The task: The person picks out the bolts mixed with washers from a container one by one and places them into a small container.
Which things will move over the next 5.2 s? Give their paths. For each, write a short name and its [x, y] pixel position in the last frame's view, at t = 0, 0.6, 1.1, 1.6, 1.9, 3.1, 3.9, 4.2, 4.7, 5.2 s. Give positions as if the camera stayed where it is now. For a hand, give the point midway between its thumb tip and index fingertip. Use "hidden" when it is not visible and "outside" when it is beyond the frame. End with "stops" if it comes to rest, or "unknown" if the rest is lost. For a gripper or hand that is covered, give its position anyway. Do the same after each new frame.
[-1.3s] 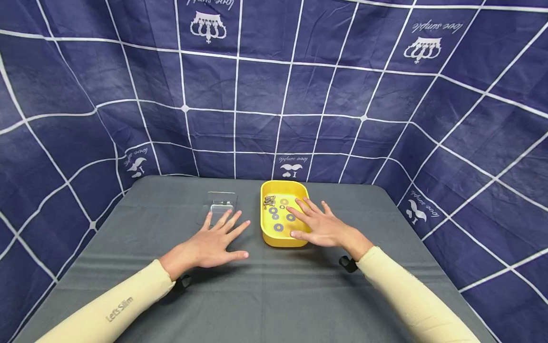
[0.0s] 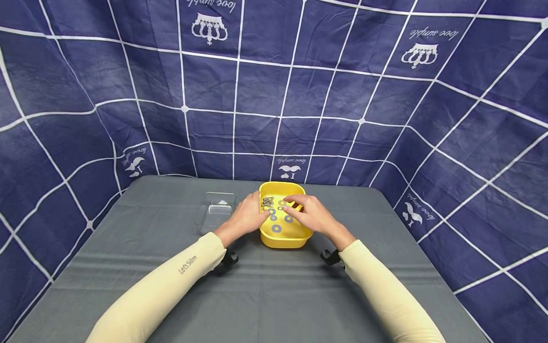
right hand: [280, 207] [279, 204] [275, 192] [273, 190] [271, 192] [269, 206] stops

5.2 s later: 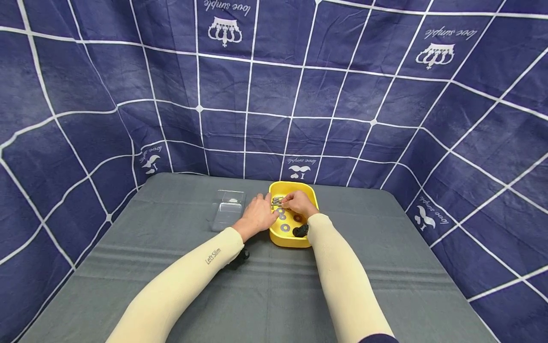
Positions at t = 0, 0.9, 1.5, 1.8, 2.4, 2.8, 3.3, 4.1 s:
small silver bolt: [281, 201] [277, 195] [268, 189] [260, 189] [245, 188] [241, 191] [237, 192] [231, 209]
left hand: [270, 204] [253, 195] [231, 195] [225, 197] [215, 197] stops
right hand: [279, 207] [277, 196] [267, 190] [258, 190] [243, 189] [237, 191] [234, 192] [234, 196]

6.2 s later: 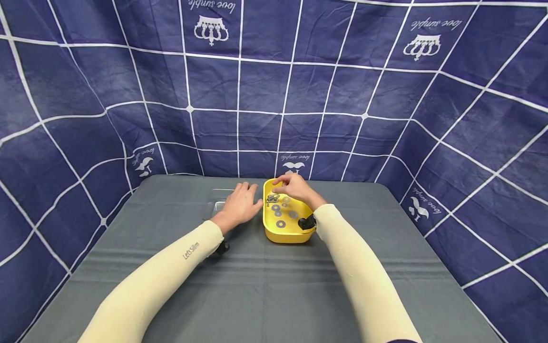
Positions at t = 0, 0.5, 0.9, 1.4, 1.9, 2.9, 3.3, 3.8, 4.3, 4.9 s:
left hand: [255, 194] [264, 197] [266, 198] [264, 201] stops
right hand: [269, 188] [280, 190] [284, 192] [282, 191] [277, 192] [274, 194] [274, 195] [274, 198] stops

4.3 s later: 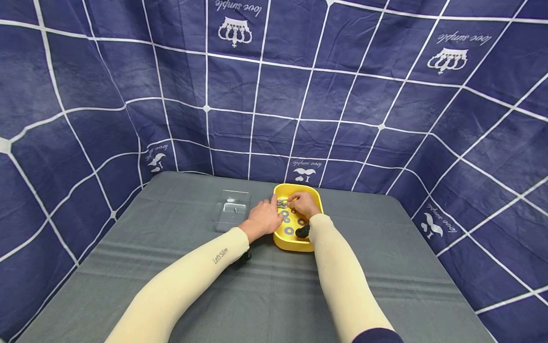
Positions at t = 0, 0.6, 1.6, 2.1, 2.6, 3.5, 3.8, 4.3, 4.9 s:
small silver bolt: hidden [287, 204] [286, 200] [283, 198] [278, 194] [258, 190] [252, 190] [244, 192] [240, 194]
left hand: [275, 207] [275, 207] [276, 209] [274, 207] [266, 200] [240, 193] [231, 194] [221, 196] [217, 200]
right hand: [285, 205] [285, 208] [287, 204] [284, 200] [280, 195] [259, 192] [254, 192] [245, 194] [240, 195]

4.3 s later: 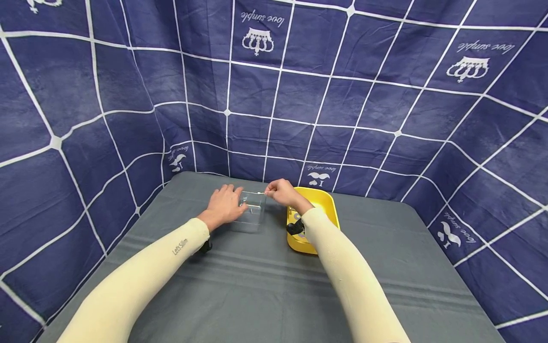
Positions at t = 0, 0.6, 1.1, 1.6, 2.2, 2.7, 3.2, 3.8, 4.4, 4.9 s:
small silver bolt: [261, 193] [257, 195] [250, 199] [246, 209] stops
left hand: [239, 197] [234, 200] [234, 201] [234, 201] [235, 200] [244, 198] [257, 198] [270, 200] [281, 199] [290, 202]
right hand: [262, 195] [257, 196] [250, 199] [247, 200] [254, 198] [261, 197] [272, 197] [283, 198] [295, 197] [307, 199]

